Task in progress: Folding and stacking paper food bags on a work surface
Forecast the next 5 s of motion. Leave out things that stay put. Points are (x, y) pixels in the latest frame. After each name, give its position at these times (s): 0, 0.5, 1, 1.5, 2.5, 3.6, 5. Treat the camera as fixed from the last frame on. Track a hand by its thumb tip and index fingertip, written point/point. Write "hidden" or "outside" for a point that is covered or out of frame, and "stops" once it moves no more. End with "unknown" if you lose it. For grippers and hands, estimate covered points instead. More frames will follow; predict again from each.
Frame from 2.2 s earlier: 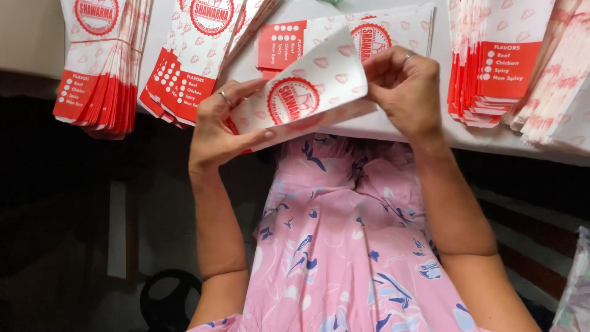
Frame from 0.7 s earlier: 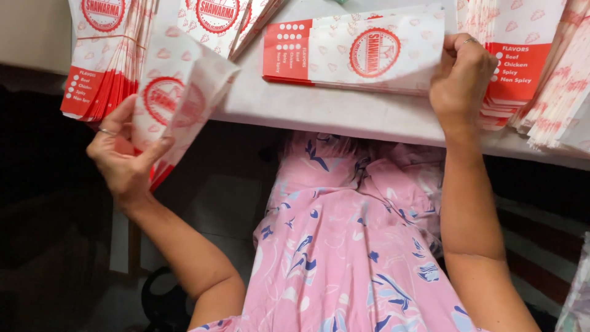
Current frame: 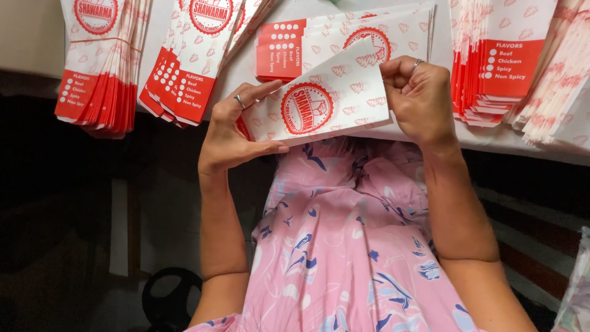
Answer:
bunch of red and white shawarma paper bags: (315, 101) (321, 98) (348, 107) (373, 135) (374, 129) (394, 162) (398, 136)
red and white shawarma paper bag: hidden hidden hidden (342, 59) (344, 43) hidden hidden
left hand: (289, 149)/(277, 83) (285, 135)/(278, 111) (313, 106)/(301, 99) (307, 26)/(293, 26) (350, 103)/(341, 105) (309, 16)/(304, 23) (317, 27)/(310, 30)
right hand: (372, 81)/(372, 71) (375, 76)/(383, 66) (377, 84)/(400, 60) (391, 134)/(383, 148) (382, 110)/(384, 95) (402, 170)/(401, 177) (430, 155)/(424, 160)

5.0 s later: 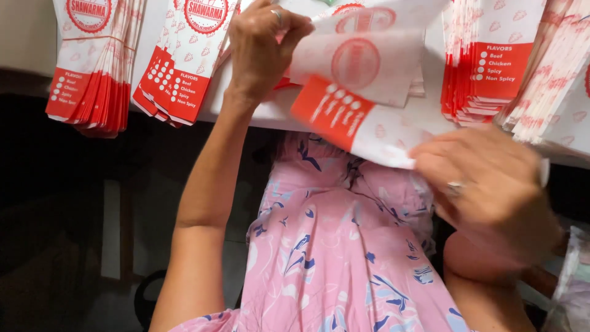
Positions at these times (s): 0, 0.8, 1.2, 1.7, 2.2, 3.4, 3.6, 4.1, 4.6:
bunch of red and white shawarma paper bags: (392, 134) (337, 44) (340, 60) (343, 58) (343, 58) hidden hidden hidden hidden
stack of red and white shawarma paper bags: hidden (330, 60) (331, 64) (308, 71) stops
bunch of red and white shawarma paper bags: hidden hidden hidden hidden hidden (325, 88) (339, 88) (353, 101) (435, 218)
left hand: (313, 28)/(306, 31) (308, 78)/(289, 16) (307, 89)/(325, 15) (338, 84)/(335, 34) (301, 47)/(292, 7) (286, 112)/(280, 106) (296, 109)/(289, 104) (310, 122)/(294, 110) unknown
right hand: (424, 154)/(417, 159) (343, 81)/(346, 22) (354, 111)/(347, 16) (341, 79)/(340, 34) (383, 76)/(395, 33) (379, 74)/(413, 7) (371, 96)/(418, 16) (399, 101)/(419, 64) (546, 218)/(524, 201)

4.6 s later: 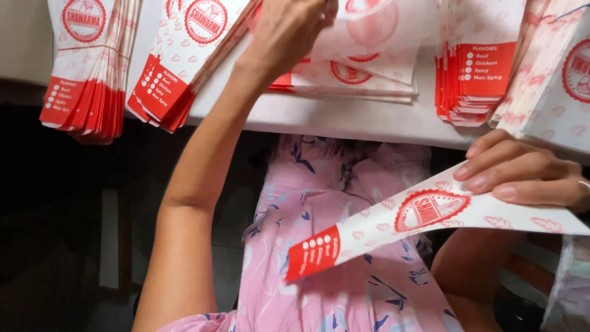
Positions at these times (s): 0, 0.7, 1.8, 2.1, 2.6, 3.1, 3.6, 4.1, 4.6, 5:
bunch of red and white shawarma paper bags: (419, 214) (403, 185) (372, 115) (375, 116) (386, 171) (378, 117) (392, 166) (384, 127) (372, 120) (397, 162)
red and white shawarma paper bag: hidden hidden hidden (372, 73) (347, 51) (344, 49) hidden hidden hidden hidden
red and white shawarma paper bag: hidden hidden hidden hidden hidden hidden (354, 57) (341, 51) (341, 51) hidden
right hand: (522, 210)/(501, 194) (552, 156)/(479, 161) (419, 121)/(472, 82) (446, 127)/(474, 85) (467, 131)/(471, 142) (423, 116)/(477, 86) (484, 161)/(461, 157) (426, 108)/(448, 107) (417, 121)/(464, 112) (486, 168)/(465, 149)

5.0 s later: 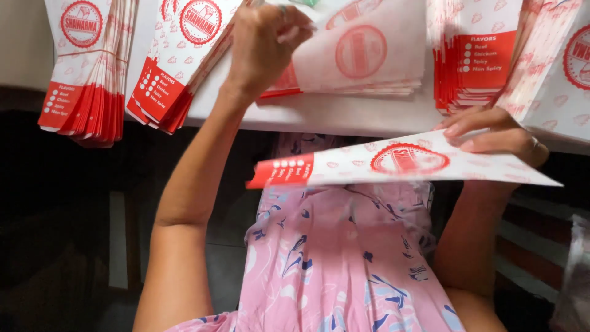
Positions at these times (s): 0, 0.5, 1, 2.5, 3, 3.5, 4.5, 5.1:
bunch of red and white shawarma paper bags: (396, 160) (382, 124) (376, 120) (382, 118) (392, 151) (380, 120) (363, 153) (338, 34)
red and white shawarma paper bag: hidden hidden hidden hidden (347, 67) (337, 60) hidden hidden
left hand: (311, 31)/(308, 30) (341, 112)/(338, 108) (334, 103)/(295, 91) (329, 101)/(310, 93) (317, 55)/(311, 58) (340, 123)/(333, 117) (311, 39)/(312, 37) outside/(219, 32)
right hand: (489, 164)/(468, 145) (427, 106)/(452, 97) (422, 124)/(468, 123) (467, 110)/(483, 133) (495, 142)/(487, 143) (448, 105)/(473, 95) (379, 170)/(375, 185) (351, 68)/(349, 57)

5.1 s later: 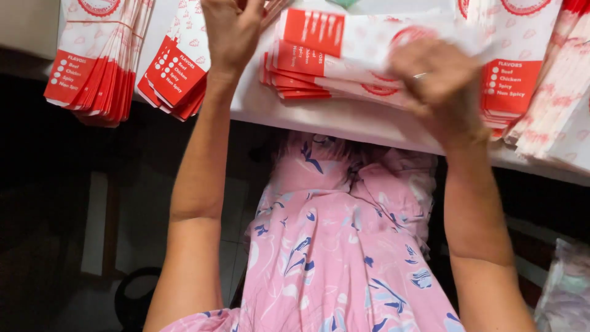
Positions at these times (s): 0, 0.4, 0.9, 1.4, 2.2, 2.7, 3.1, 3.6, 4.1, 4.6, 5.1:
stack of red and white shawarma paper bags: (355, 81) (359, 68) (375, 68) stops
bunch of red and white shawarma paper bags: (387, 44) (361, 63) (367, 63) (367, 63) hidden hidden hidden hidden hidden hidden hidden
bunch of red and white shawarma paper bags: hidden hidden hidden (211, 38) (373, 104) (390, 126) (399, 166) (399, 201) (395, 161) (415, 177) (413, 166)
red and white shawarma paper bag: hidden hidden hidden hidden hidden hidden (398, 92) (392, 65) (393, 68) hidden hidden
red and white shawarma paper bag: hidden hidden hidden hidden hidden hidden hidden hidden hidden (410, 91) (392, 61)
left hand: outside/(257, 24) (324, 112)/(344, 19) (334, 95)/(330, 10) (238, 40)/(194, 13) (346, 120)/(334, 99) (360, 137)/(352, 119) (362, 79)/(366, 79) (389, 92)/(372, 85) (373, 153)/(369, 146) (364, 74)/(368, 75) (385, 104)/(364, 100)
right hand: (397, 80)/(393, 68) (377, 126)/(366, 16) (366, 107)/(364, 31) (351, 101)/(361, 40) (427, 109)/(478, 81) (422, 142)/(452, 106) (426, 176)/(420, 184) (423, 197)/(424, 194) (417, 160)/(425, 143) (428, 186)/(427, 188) (425, 187)/(426, 183)

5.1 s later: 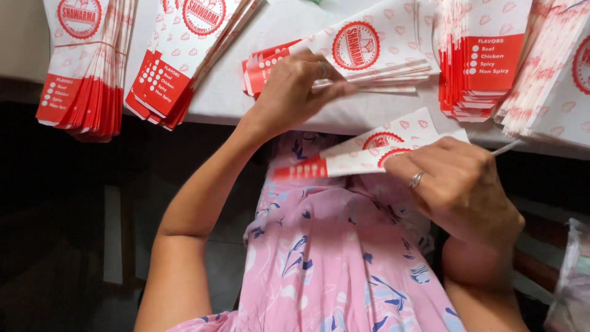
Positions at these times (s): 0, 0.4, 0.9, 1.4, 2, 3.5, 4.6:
bunch of red and white shawarma paper bags: (378, 152) (379, 134) (375, 139) (394, 166) (371, 156) (369, 145) (373, 58)
red and white shawarma paper bag: hidden hidden hidden (370, 62) (341, 46) (341, 46) hidden
left hand: (352, 93)/(334, 91) (360, 145)/(351, 140) (360, 151)/(350, 142) (319, 37)/(314, 34) (350, 150)/(347, 145) (345, 152)/(341, 150) (85, 31)/(79, 39)
right hand: (390, 173)/(394, 168) (379, 156)/(385, 134) (380, 144)/(391, 132) (399, 194)/(405, 191) (369, 164)/(389, 153) (376, 144)/(393, 147) (394, 64)/(385, 80)

